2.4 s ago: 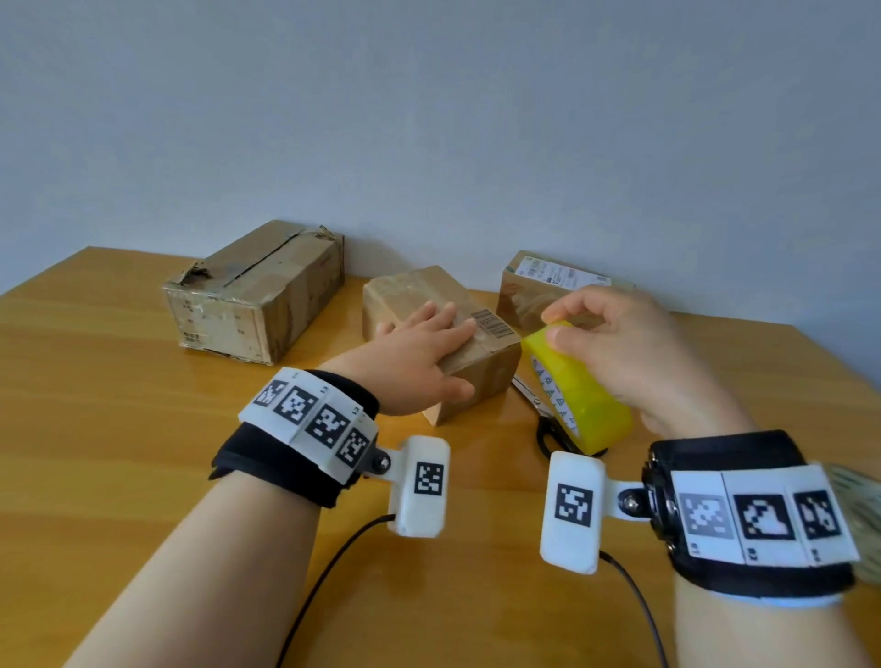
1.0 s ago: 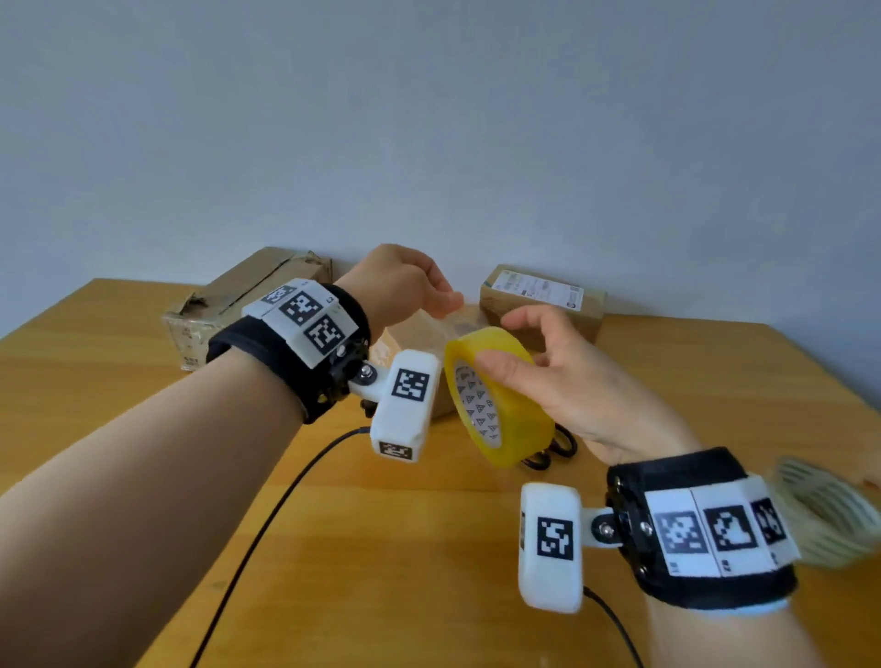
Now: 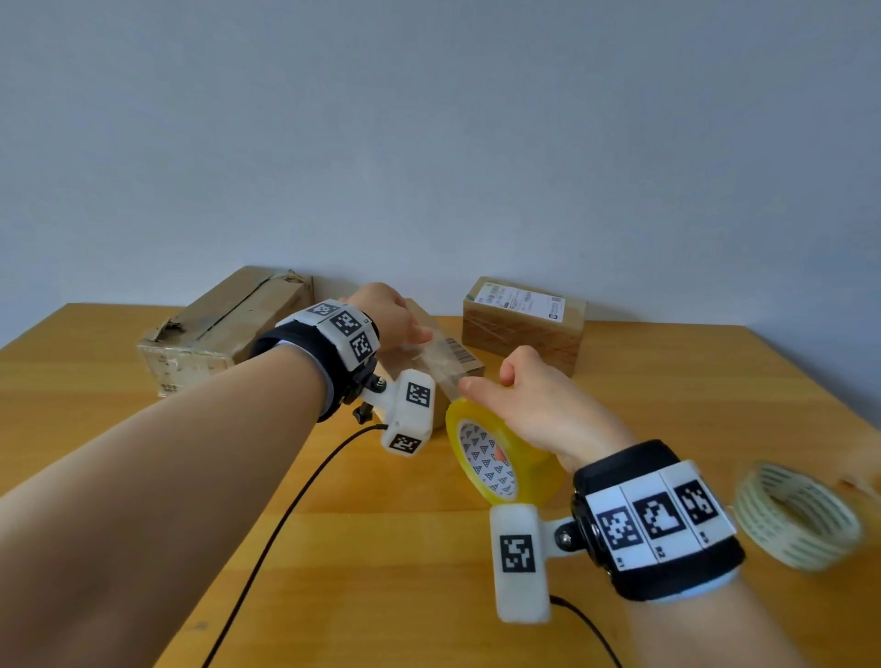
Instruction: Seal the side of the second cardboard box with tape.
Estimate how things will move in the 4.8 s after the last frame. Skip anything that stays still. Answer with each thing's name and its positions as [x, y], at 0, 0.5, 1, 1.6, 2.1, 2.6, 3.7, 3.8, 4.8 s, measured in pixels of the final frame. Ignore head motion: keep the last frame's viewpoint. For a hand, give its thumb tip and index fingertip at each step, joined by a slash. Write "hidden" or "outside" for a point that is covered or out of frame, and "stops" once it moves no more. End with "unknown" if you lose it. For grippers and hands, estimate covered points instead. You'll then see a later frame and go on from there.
small cardboard box with barcode: [438, 361] [428, 362] [405, 379] [367, 406] hidden [131, 626] [120, 575] [56, 612] [228, 515]
yellow tape roll: [501, 452] [493, 450] [499, 449] [454, 435] [429, 291] [381, 287] [411, 278] [418, 277] [460, 420]
left hand: [433, 328]/[406, 326] [395, 325]/[374, 300] [448, 423]/[453, 345] [396, 368]/[444, 326] [372, 307]/[409, 309] [377, 403]/[365, 285] [402, 357]/[347, 291] [397, 354]/[342, 283] [388, 340]/[359, 297]
right hand: [462, 371]/[496, 379] [455, 373]/[488, 377] [458, 363]/[494, 377] [417, 390]/[450, 426] [426, 206]/[410, 256] [373, 183]/[363, 252] [409, 133]/[384, 205] [419, 138]/[390, 203] [462, 347]/[436, 361]

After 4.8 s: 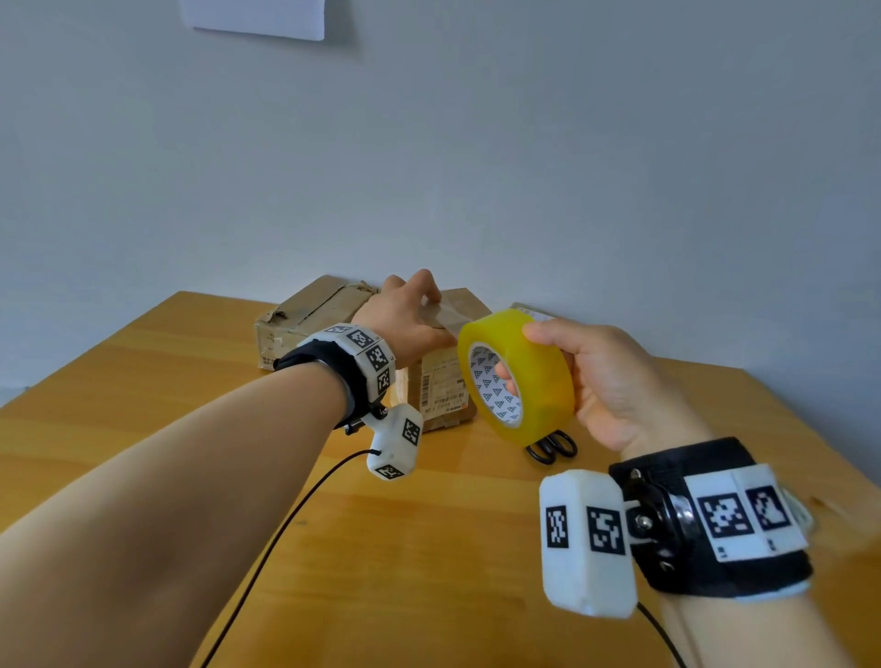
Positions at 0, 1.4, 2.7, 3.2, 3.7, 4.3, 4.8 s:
small cardboard box with barcode: [440, 365] [451, 419] [444, 438] [446, 430] [445, 427] [438, 431] [446, 414]
yellow tape roll: [516, 377] [486, 362] [491, 398] [522, 463] [513, 522] [513, 521] [516, 513]
left hand: [454, 334]/[435, 302] [435, 342]/[431, 348] [427, 400]/[432, 352] [428, 401]/[442, 357] [428, 392]/[439, 367] [462, 488]/[464, 394] [460, 452]/[468, 376]
right hand: [521, 330]/[503, 339] [481, 334]/[476, 340] [462, 355]/[480, 377] [494, 366]/[509, 418] [475, 439]/[500, 461] [482, 438]/[501, 463] [489, 426]/[497, 472]

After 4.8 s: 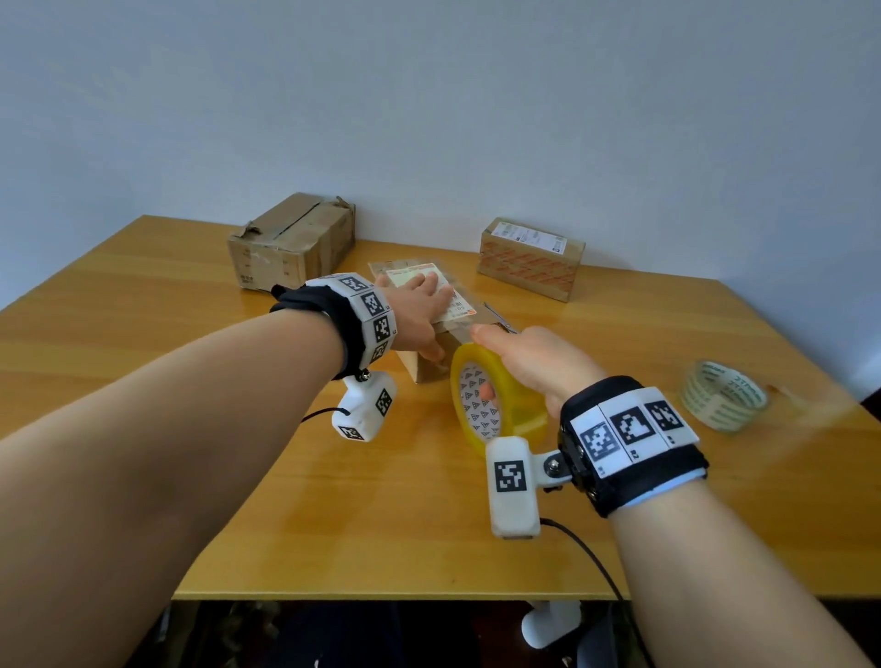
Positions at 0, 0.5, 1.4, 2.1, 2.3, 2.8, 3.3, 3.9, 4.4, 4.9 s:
small cardboard box with barcode: [429, 320] [432, 308] [429, 304] [436, 287] [445, 302] [440, 298] [434, 277] [434, 303] [436, 333] [441, 342]
yellow tape roll: [497, 399] [497, 389] [492, 391] [505, 219] [494, 190] [480, 187] [506, 256] [489, 270] [455, 256] [457, 263]
left hand: [444, 354]/[449, 284] [447, 335]/[485, 292] [445, 332]/[480, 297] [443, 219]/[462, 219] [436, 220]/[454, 224] [446, 273]/[431, 200] [433, 240]/[424, 205] [426, 241]/[417, 244] [409, 270]/[420, 250] [412, 290]/[415, 239]
right hand: [470, 321]/[479, 367] [467, 317]/[474, 349] [453, 360]/[477, 375] [511, 165]/[492, 198] [505, 114]/[485, 166] [484, 82]/[470, 153] [506, 151]/[488, 214] [480, 198]/[473, 235] [459, 222]/[448, 241] [462, 226]/[451, 251]

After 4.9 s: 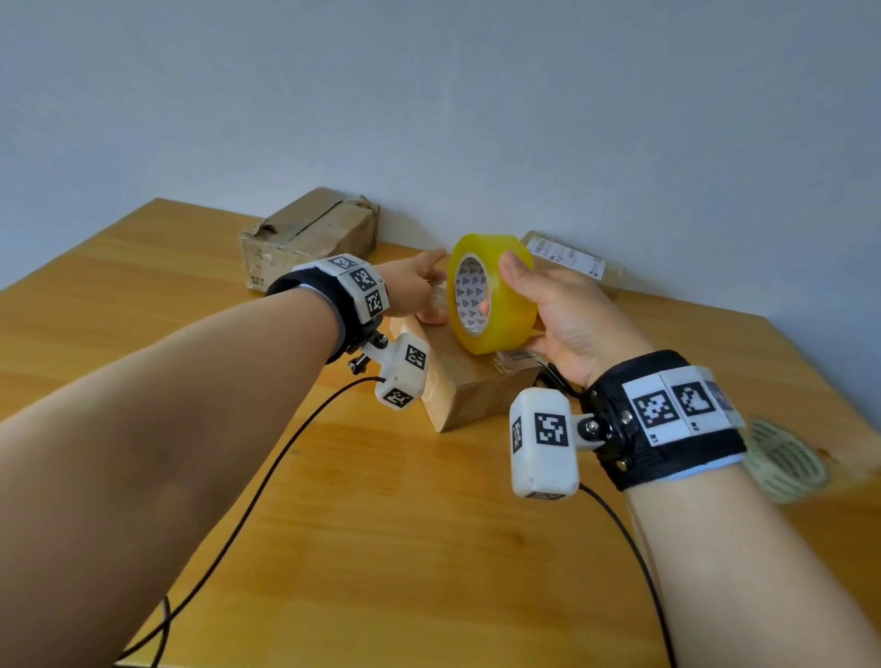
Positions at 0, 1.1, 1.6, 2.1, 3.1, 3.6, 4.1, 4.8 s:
small cardboard box with barcode: [461, 369] [470, 371] [469, 379] [467, 366] [452, 350] [463, 374] [491, 388] [491, 388]
yellow tape roll: [491, 293] [492, 295] [489, 292] [471, 273] [472, 265] [487, 282] stops
black-handled scissors: [553, 377] [553, 377] hidden hidden [546, 378] [557, 389] [570, 357] [530, 384]
left hand: [434, 311]/[442, 252] [420, 332]/[425, 327] [444, 321]/[435, 294] [441, 342]/[426, 358] [417, 315]/[423, 309] [455, 350]/[438, 312] [463, 346]/[486, 301] [465, 343]/[480, 309]
right hand: [502, 253]/[485, 278] [508, 332]/[542, 329] [507, 337]/[516, 363] [502, 354]/[505, 342] [560, 365]/[554, 381] [556, 387]/[564, 390] [547, 373]/[566, 348] [509, 412]/[522, 377]

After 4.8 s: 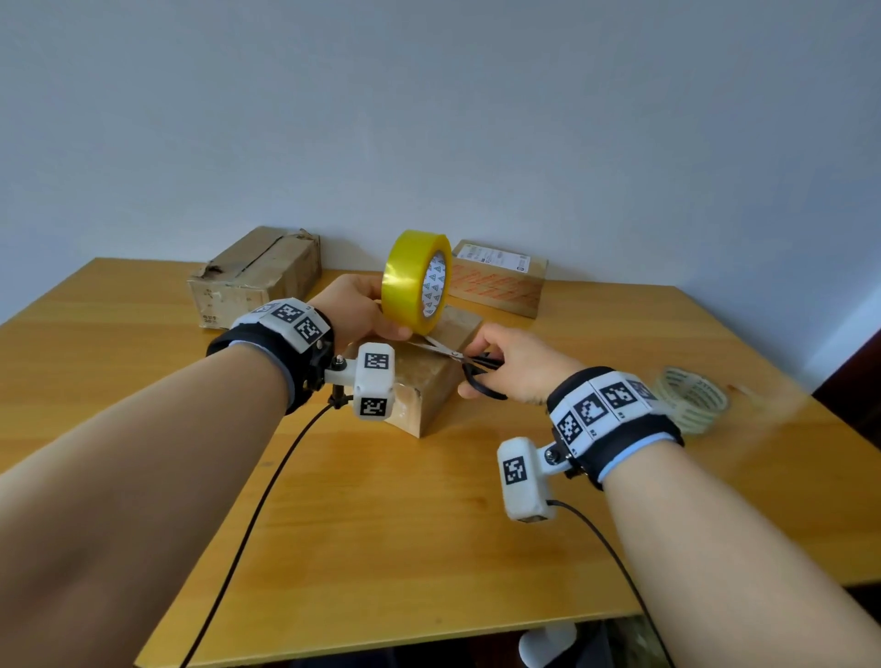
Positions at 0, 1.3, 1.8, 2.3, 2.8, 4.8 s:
yellow tape roll: [416, 282] [406, 275] [392, 262] [409, 243] [435, 225] [431, 247]
black-handled scissors: [465, 362] [462, 348] [476, 343] [521, 381] [495, 379] [495, 379]
left hand: [408, 340]/[417, 309] [408, 330]/[409, 302] [403, 307]/[402, 287] [418, 286]/[418, 264] [445, 278]/[447, 255] [415, 267]/[418, 277]
right hand: [455, 392]/[463, 362] [461, 375]/[461, 347] [488, 358]/[474, 347] [526, 393]/[535, 387] [464, 283]/[461, 285] [454, 286]/[459, 299]

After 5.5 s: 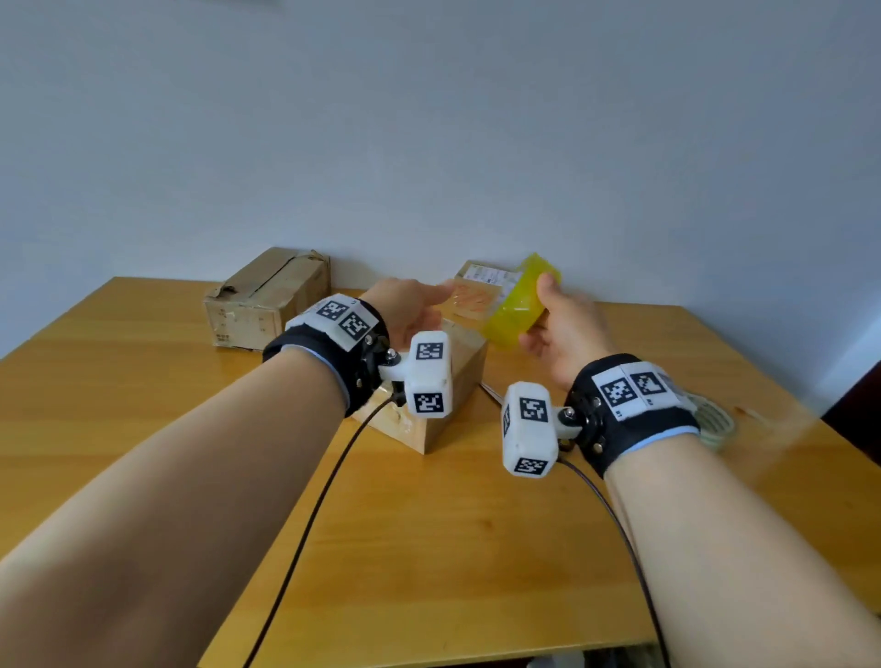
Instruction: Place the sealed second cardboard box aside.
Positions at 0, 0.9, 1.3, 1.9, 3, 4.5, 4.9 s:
small cardboard box with barcode: [438, 386] [406, 391] [407, 388] [419, 389] [450, 385] [429, 352] [424, 355]
yellow tape roll: [520, 300] [566, 387] stops
left hand: [456, 287]/[441, 309] [413, 418]/[379, 312] [410, 415]/[380, 312] [407, 418]/[389, 317] [432, 419]/[445, 307] [428, 390]/[403, 279] [429, 370]/[416, 228]
right hand: [540, 273]/[523, 292] [417, 316]/[432, 318] [393, 320]/[414, 329] [448, 318]/[477, 317] [496, 319]/[488, 355] [458, 253]/[459, 280] [434, 255]/[440, 286]

